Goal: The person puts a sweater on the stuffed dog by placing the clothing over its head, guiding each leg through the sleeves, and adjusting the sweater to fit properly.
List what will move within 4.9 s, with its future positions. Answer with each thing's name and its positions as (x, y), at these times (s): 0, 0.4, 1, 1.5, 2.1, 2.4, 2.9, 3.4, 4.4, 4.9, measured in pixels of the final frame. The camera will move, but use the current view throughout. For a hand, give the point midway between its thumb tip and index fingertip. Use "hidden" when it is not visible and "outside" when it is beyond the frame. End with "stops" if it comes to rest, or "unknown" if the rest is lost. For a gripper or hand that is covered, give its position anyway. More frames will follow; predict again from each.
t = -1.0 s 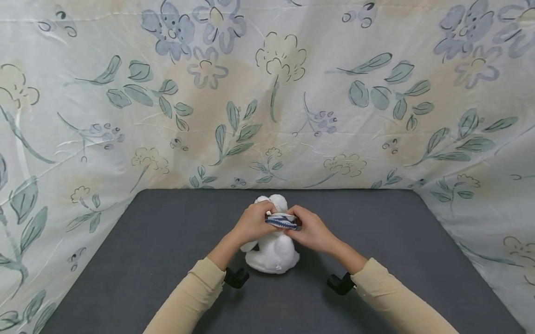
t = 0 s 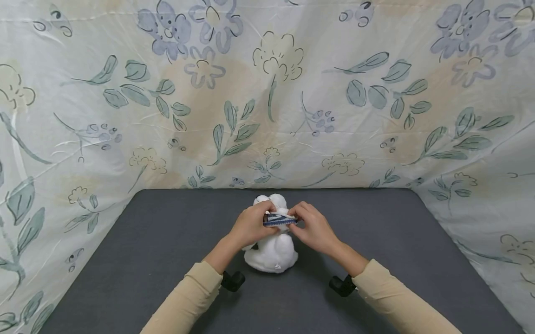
blue and white striped sweater: (280, 220) (278, 220) (276, 223) (276, 224) (278, 223) (278, 223) (278, 224) (277, 225) (276, 227) (270, 225)

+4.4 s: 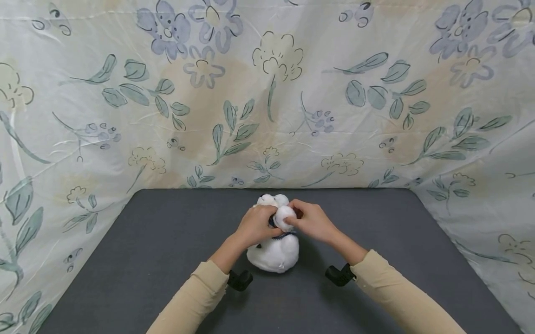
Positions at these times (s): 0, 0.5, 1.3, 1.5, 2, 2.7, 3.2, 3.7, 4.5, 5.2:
white stuffed dog: (274, 238) (276, 237) (273, 233) (276, 232) (286, 233) stops
blue and white striped sweater: (276, 226) (270, 225) (277, 221) (283, 224) (296, 230) (296, 228) (281, 219) (281, 222) stops
left hand: (283, 227) (270, 223) (262, 220) (270, 219) (291, 226) (293, 228) (272, 221) (274, 226) stops
right hand: (286, 218) (287, 216) (296, 225) (302, 229) (313, 238) (295, 223) (292, 228) (292, 231) (279, 226) (284, 230)

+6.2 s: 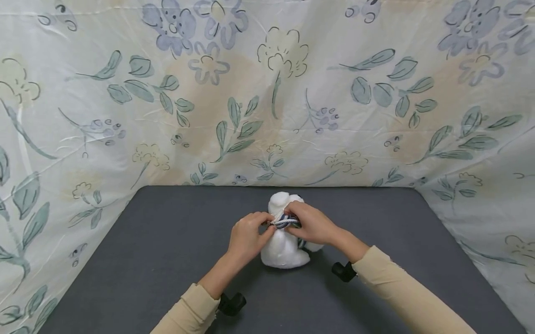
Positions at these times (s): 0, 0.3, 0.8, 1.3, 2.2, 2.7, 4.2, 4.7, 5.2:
white stuffed dog: (285, 232) (285, 232) (284, 231) (283, 232) (281, 232) (278, 230) (273, 231) stops
blue and white striped sweater: (286, 223) (285, 222) (285, 221) (283, 222) (279, 220) (271, 218) (269, 225) (269, 225) (272, 221)
left hand: (276, 224) (276, 226) (275, 224) (276, 215) (272, 215) (265, 213) (263, 215) stops
right hand: (287, 225) (289, 224) (287, 222) (286, 222) (283, 220) (281, 228) (267, 220) (269, 219) (278, 202)

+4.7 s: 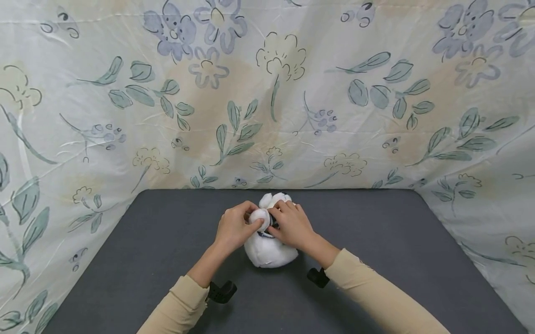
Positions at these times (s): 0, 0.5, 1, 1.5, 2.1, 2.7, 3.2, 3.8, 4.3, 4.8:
white stuffed dog: (272, 233) (270, 231) (263, 230) (260, 231) (274, 225) (274, 224) (276, 222) (277, 226) stops
blue and white striped sweater: (269, 227) (272, 223) (262, 222) (258, 224) (271, 224) (276, 234) (281, 231) (282, 234) stops
left hand: (262, 217) (260, 214) (250, 216) (245, 218) (252, 219) (254, 198) (257, 203) (255, 205) (266, 199) (271, 205)
right hand: (269, 221) (278, 204) (291, 218) (280, 230) (284, 221) (282, 219) (288, 220) (288, 223) (301, 217) (301, 221)

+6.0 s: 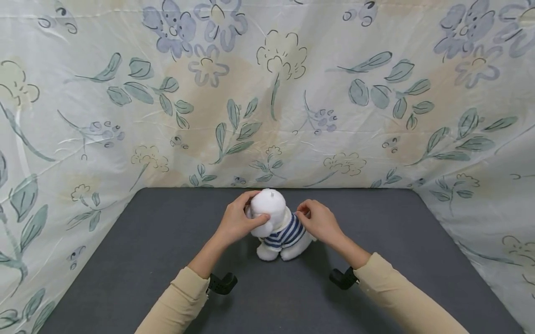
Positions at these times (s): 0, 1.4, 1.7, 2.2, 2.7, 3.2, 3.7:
blue and white striped sweater: (285, 234) (284, 236) (283, 236) (282, 237) (278, 239) (276, 237) (276, 242)
left hand: (267, 204) (267, 206) (267, 206) (254, 195) (257, 197) (263, 199) (271, 205)
right hand: (300, 215) (287, 213) (288, 214) (291, 216) (284, 221) (284, 209) (288, 205)

